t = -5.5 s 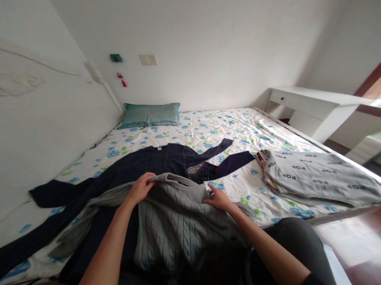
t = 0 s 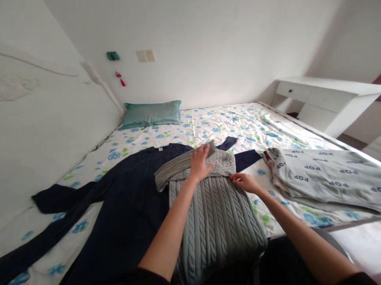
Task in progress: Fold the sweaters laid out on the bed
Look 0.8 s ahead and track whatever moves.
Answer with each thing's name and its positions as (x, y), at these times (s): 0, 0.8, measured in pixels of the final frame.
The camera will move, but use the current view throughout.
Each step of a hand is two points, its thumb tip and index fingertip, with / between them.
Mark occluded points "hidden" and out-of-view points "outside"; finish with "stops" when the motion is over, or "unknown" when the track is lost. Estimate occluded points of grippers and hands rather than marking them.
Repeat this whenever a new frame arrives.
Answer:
gray cable-knit sweater: (213, 207) (210, 216)
left hand: (219, 169)/(216, 155) (148, 254)/(148, 254)
right hand: (235, 183)/(231, 181) (264, 222)/(269, 217)

